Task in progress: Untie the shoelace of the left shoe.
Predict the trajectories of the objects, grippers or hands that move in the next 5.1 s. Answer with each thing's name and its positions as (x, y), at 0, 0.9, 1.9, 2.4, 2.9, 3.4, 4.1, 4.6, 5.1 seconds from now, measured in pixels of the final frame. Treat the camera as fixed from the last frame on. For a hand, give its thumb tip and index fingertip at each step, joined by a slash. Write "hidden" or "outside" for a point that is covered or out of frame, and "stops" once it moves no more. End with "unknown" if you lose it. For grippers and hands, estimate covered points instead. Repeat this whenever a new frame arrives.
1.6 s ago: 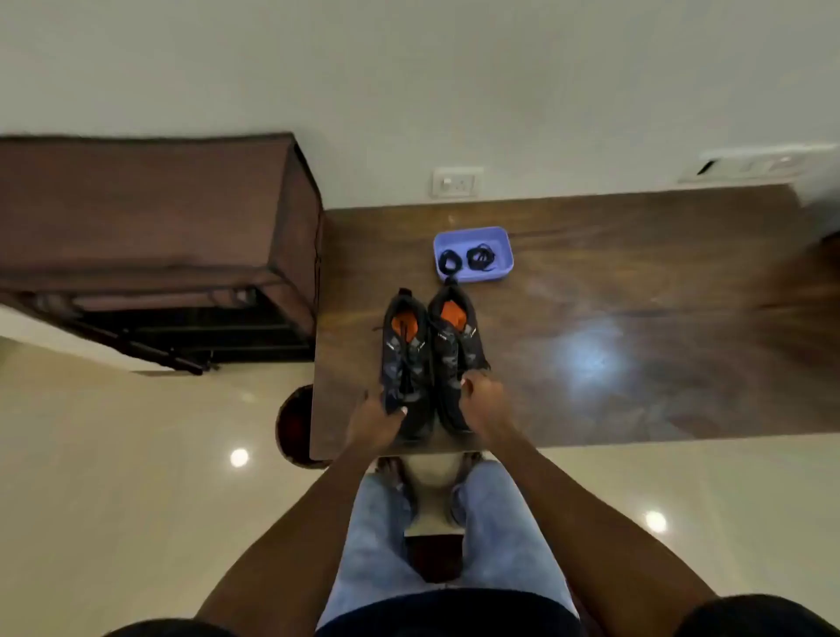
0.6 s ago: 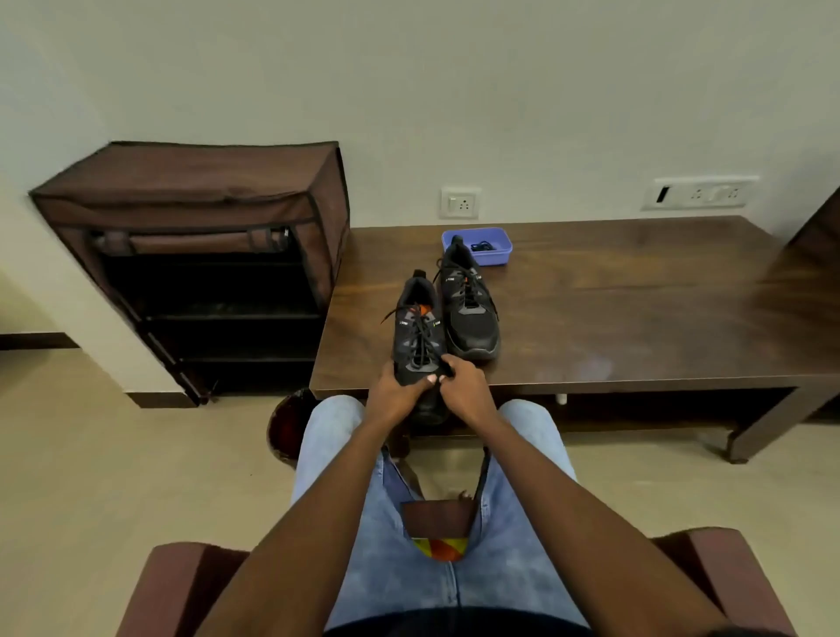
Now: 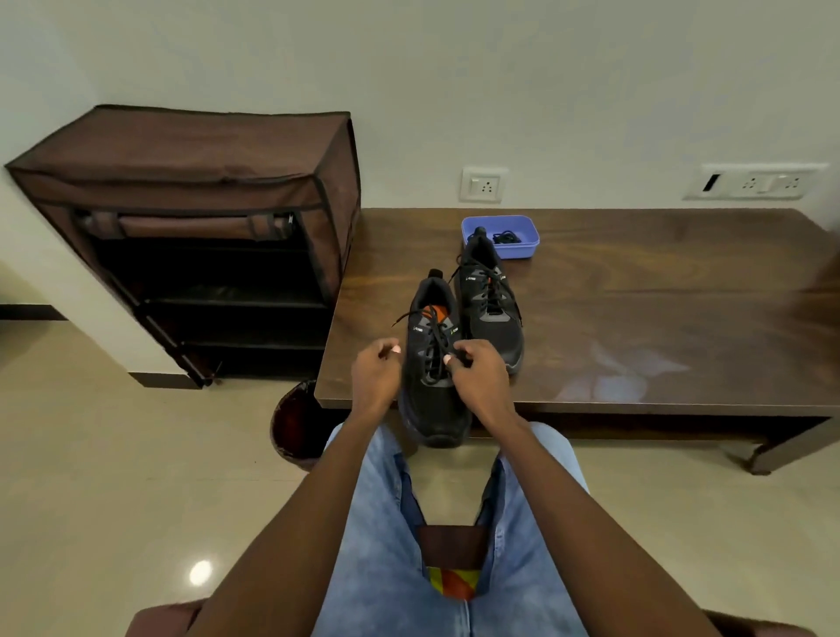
black shoelace: (433, 344) (437, 333) (435, 321) (436, 329) (436, 329) (431, 325) (430, 324) (439, 330) (437, 328)
left hand: (396, 350)/(401, 343) (414, 357)/(414, 342) (317, 296)/(318, 287) (422, 322)/(430, 316) (413, 330)/(415, 295) (370, 316)/(374, 307) (429, 331)/(437, 330) (414, 320)/(417, 319) (410, 319)/(414, 317)
right hand: (451, 357)/(453, 348) (475, 353)/(466, 358) (536, 324)/(521, 327) (450, 328)/(451, 332) (461, 327)/(459, 339) (482, 325)/(480, 329) (442, 335)/(432, 331) (458, 329)/(454, 329) (463, 320)/(461, 327)

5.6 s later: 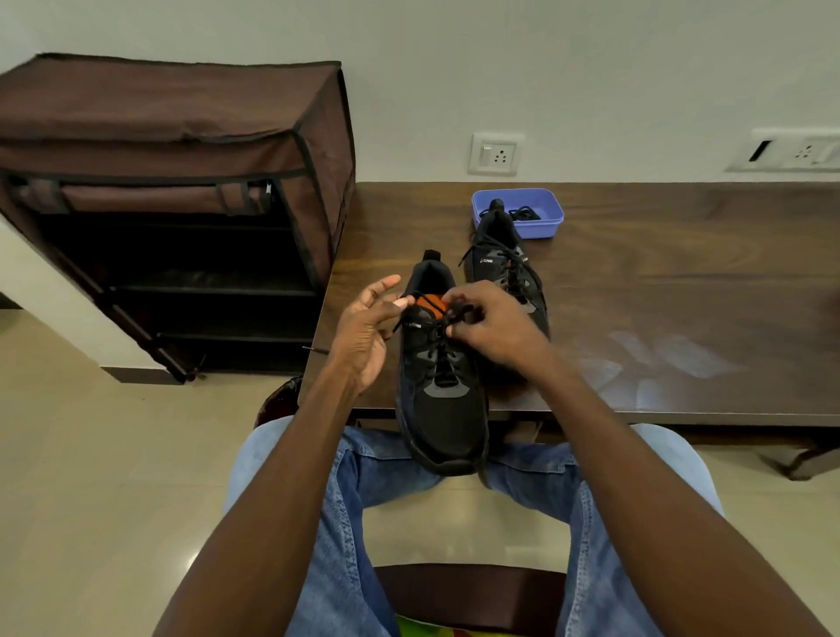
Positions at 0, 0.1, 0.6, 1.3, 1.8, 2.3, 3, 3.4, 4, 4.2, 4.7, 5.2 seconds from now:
black sneaker with orange tongue: (441, 369) (441, 369) (441, 369) (441, 369) (440, 368) (441, 368) (441, 366) (437, 354) (442, 356) stops
black shoelace: (434, 324) (428, 324) (439, 332) (440, 334) (450, 346) (443, 346) (450, 333) (442, 322) stops
left hand: (400, 307)/(396, 283) (383, 306)/(383, 285) (324, 317)/(324, 315) (379, 299)/(377, 315) (457, 303)/(425, 316) (425, 305)/(426, 321) (452, 306)/(449, 315) (439, 295)/(443, 286) (435, 290)/(439, 268) (438, 285)/(441, 286) (446, 304)/(445, 293) (432, 297)/(438, 288)
right hand: (453, 329)/(445, 314) (449, 321)/(443, 318) (560, 283)/(562, 290) (465, 308)/(450, 298) (486, 362)/(487, 375) (458, 307)/(470, 327) (472, 306)/(474, 317) (463, 297)/(469, 308) (464, 294)/(469, 311) (459, 293)/(473, 314) (462, 290)/(473, 305) (463, 292)/(476, 314)

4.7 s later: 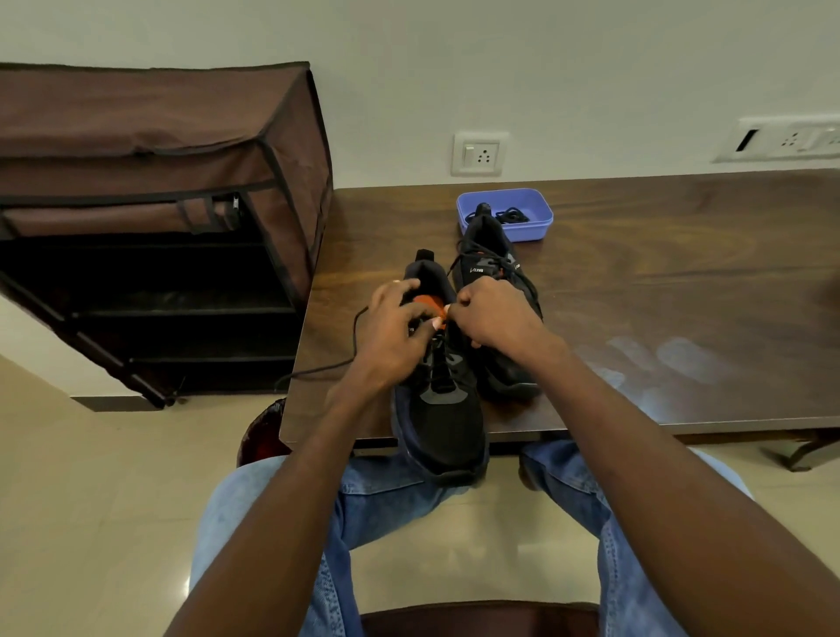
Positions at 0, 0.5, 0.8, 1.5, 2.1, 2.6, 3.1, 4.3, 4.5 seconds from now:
left hand: (435, 321)/(435, 309) (420, 314)/(426, 303) (418, 317)/(429, 297) (409, 303)/(417, 303) (424, 296)/(402, 335) (403, 311)/(401, 309) (401, 311)/(413, 311) stops
right hand: (453, 305)/(465, 322) (454, 307)/(469, 331) (451, 307)/(461, 329) (452, 308)/(459, 331) (444, 311)/(440, 315) (426, 317)/(419, 308) (466, 309)/(462, 291) (492, 303)/(490, 277) (428, 319)/(415, 302)

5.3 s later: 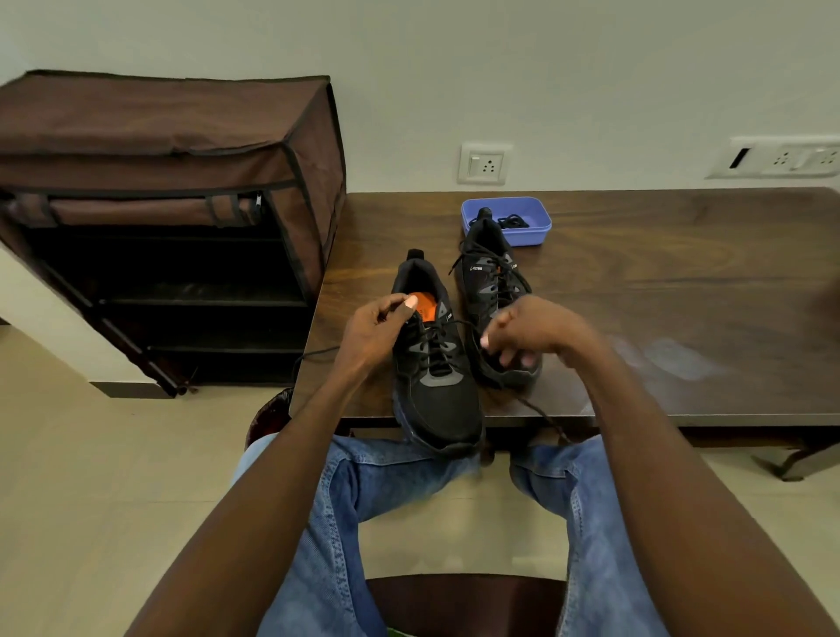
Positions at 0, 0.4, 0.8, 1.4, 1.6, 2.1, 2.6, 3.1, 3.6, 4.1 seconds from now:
black shoelace: (446, 339) (434, 345) (429, 343) (436, 339) (432, 343) (436, 343) (444, 338) (436, 343) (433, 348) (438, 342)
left hand: (413, 300)/(417, 298) (405, 308)/(414, 299) (405, 306)/(414, 304) (432, 351)/(409, 306) stops
right hand: (487, 343)/(489, 351) (439, 307)/(448, 300) (423, 322)/(422, 325) (458, 310)/(456, 291) (431, 325)/(426, 320) (448, 314)/(447, 288) (527, 307)/(527, 298) (458, 315)/(446, 319) (442, 325)/(443, 299) (489, 319)/(483, 311)

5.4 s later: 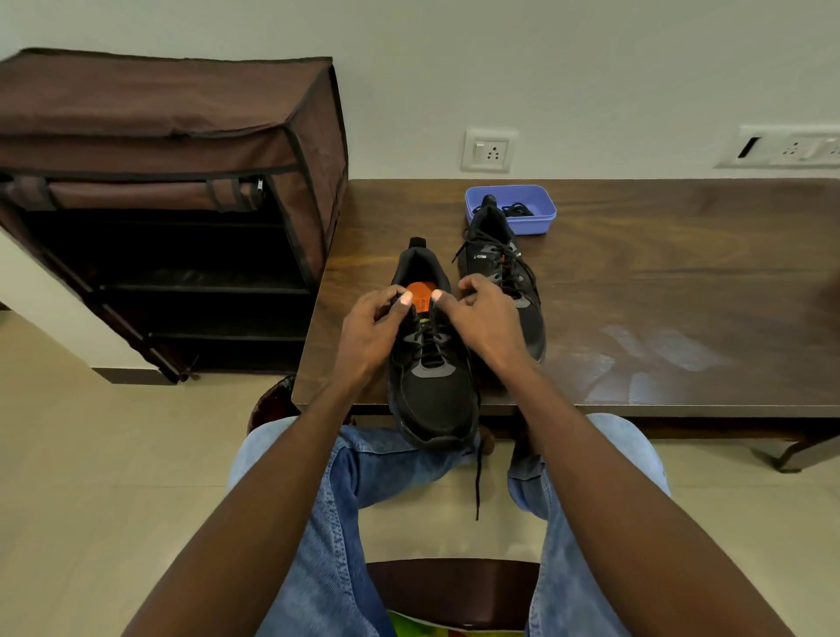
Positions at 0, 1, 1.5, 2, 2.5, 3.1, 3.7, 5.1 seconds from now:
black shoelace: (428, 340) (432, 327) (433, 330) (421, 322) (425, 320) (432, 328) (431, 332) (436, 335)
left hand: (409, 296)/(413, 291) (426, 302)/(424, 298) (434, 318)/(439, 317) (388, 310)/(380, 269) (403, 295)/(406, 293) (427, 313)/(433, 312) (421, 297)/(406, 297) (434, 311)/(441, 290)
right hand: (434, 292)/(454, 292) (445, 299)/(438, 296) (444, 300)/(437, 294) (441, 298)/(436, 294) (442, 299)/(436, 298) (441, 298)/(437, 293) (438, 303)/(440, 291) (453, 304)/(444, 305)

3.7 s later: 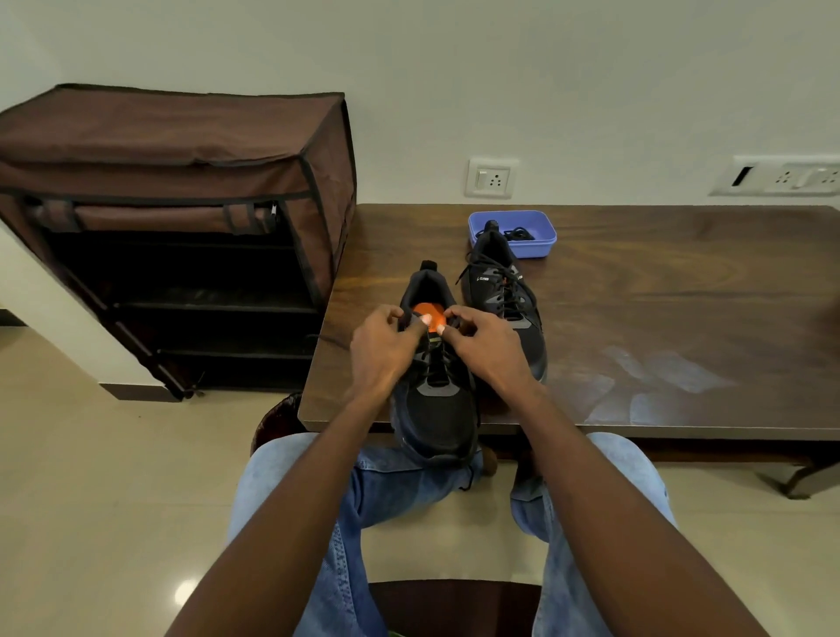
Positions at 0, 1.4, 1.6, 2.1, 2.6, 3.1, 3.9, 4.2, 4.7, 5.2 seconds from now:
black shoelace: (434, 352) (439, 354) (439, 354) (431, 348) (416, 347) (437, 355) (430, 357) (419, 356) stops
left hand: (425, 317)/(411, 317) (438, 331)/(444, 311) (442, 339)/(446, 338) (415, 325)/(419, 299) (335, 315)/(338, 309) (436, 336)/(439, 335) (421, 312)/(408, 318) (414, 322)/(410, 332) (410, 321)/(409, 300) (412, 320)/(407, 306)
right hand: (442, 324)/(444, 312) (456, 325)/(447, 326) (457, 326)/(447, 325) (457, 324)/(449, 321) (456, 325)/(447, 323) (456, 325)/(446, 325) (445, 330)/(441, 315) (453, 330)/(444, 311) (429, 343)/(419, 340) (436, 338)/(432, 344)

